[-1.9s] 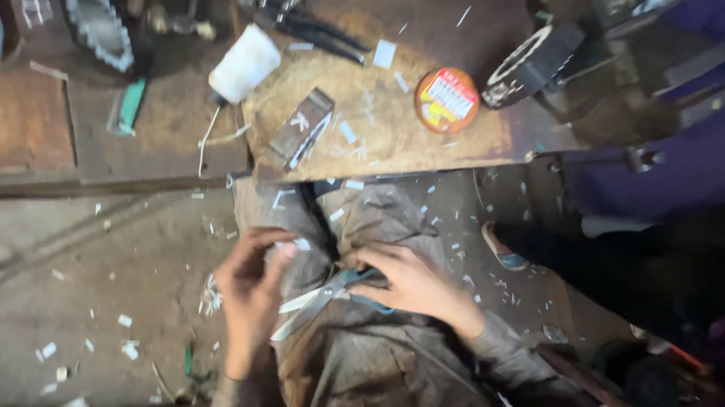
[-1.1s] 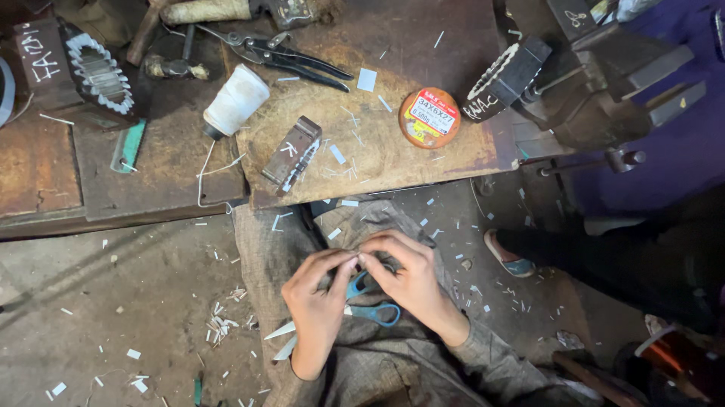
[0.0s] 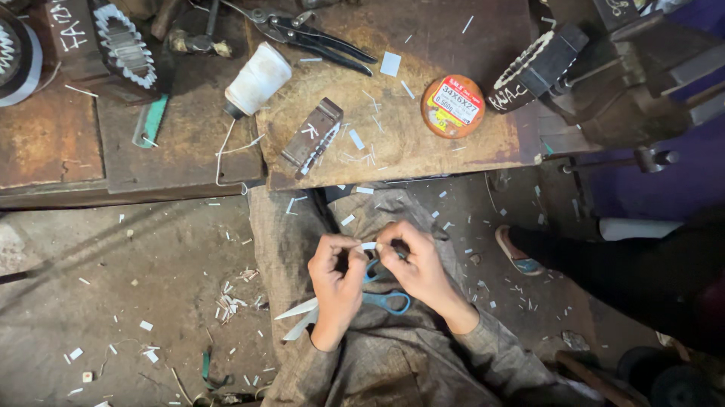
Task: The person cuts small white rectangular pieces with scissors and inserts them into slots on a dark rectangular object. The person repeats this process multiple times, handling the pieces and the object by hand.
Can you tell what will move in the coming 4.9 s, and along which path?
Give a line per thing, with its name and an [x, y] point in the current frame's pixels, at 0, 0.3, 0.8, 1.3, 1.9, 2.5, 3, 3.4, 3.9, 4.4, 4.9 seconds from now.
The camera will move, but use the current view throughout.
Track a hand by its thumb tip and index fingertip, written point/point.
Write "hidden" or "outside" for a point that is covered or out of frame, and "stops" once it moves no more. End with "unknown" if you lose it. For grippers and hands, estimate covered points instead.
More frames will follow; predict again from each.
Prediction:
dark metal stator core marked K: [313, 136] [313, 136] [313, 136] [313, 136] [307, 131] [293, 126] [309, 132] [297, 125] [296, 122] [321, 140] [314, 136]
small white paper piece: [368, 245] [362, 238] [367, 241] [368, 242] [328, 156] [317, 144] [312, 142] [307, 139] [318, 145] [323, 155] hidden
left hand: [358, 247]/[357, 245] [354, 239]/[351, 242] [362, 241]/[359, 242] [362, 244]/[359, 241] [298, 160]/[272, 131] [288, 159]/[255, 139] [308, 162]/[271, 137] [293, 156]/[255, 131] [283, 152]/[254, 124] [290, 159]/[270, 126] [289, 161]/[270, 137]
right hand: [381, 246]/[384, 242] [373, 249]/[372, 233] [373, 250]/[373, 239] [375, 249]/[376, 240] [334, 164]/[339, 156] [322, 143]/[327, 139] [331, 145]/[329, 134] [318, 143]/[317, 132] [328, 147]/[337, 139] [322, 153]/[329, 115] [324, 157]/[342, 129]

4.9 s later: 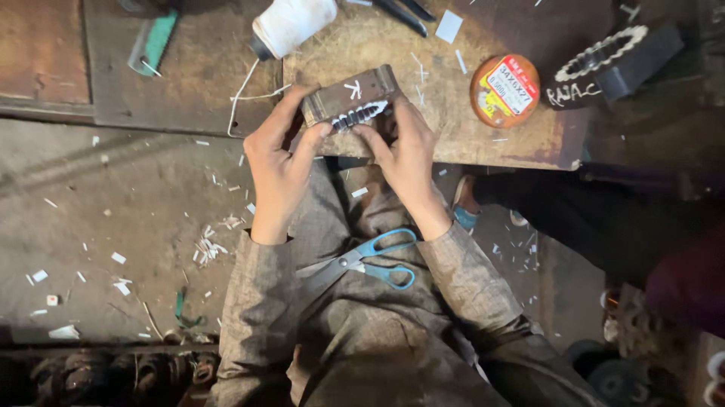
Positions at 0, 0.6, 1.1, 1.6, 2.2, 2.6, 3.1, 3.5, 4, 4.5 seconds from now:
dark metal stator core marked K: [351, 98] [356, 117] [361, 128] [355, 115] [359, 125] [353, 115] [350, 110] [352, 110] [351, 106] [357, 107]
left hand: [326, 127]/[308, 94] [341, 146]/[329, 96] [339, 109]/[332, 80] [332, 97]/[328, 78] [340, 113]/[330, 84] [347, 123]/[340, 81] [348, 139]/[341, 99] [352, 138]/[336, 99] [351, 133]/[338, 103] [354, 152]/[322, 87]
right hand: [359, 126]/[387, 97] [358, 132]/[384, 85] [359, 109]/[385, 77] [387, 87]/[364, 78] [398, 80]/[375, 83] [363, 127]/[385, 80] [359, 135]/[390, 86] [370, 135]/[405, 83] [450, 32]/[468, 6] [471, 48]/[479, 39]

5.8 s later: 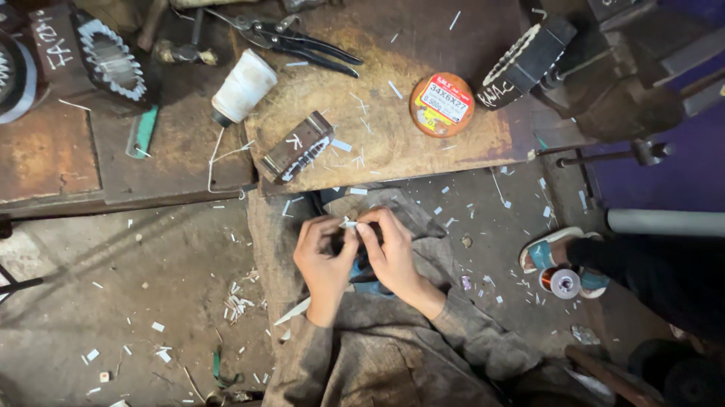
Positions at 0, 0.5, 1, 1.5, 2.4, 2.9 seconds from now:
blue-handled scissors: [349, 286] [349, 286] [349, 286] [349, 286] [343, 280] [336, 247]
white rectangular paper piece: [349, 223] [345, 223] [351, 225] [352, 234] [216, 235] [279, 215]
left hand: [350, 230]/[341, 224] [345, 232]/[338, 226] [350, 227]/[339, 231] [342, 240]/[340, 236] [208, 250]/[211, 244] [257, 235]/[262, 232]
right hand: [360, 225]/[362, 222] [354, 229]/[356, 225] [357, 225]/[361, 223] [362, 245]/[363, 231] [375, 288]/[357, 269] [329, 300]/[335, 292]

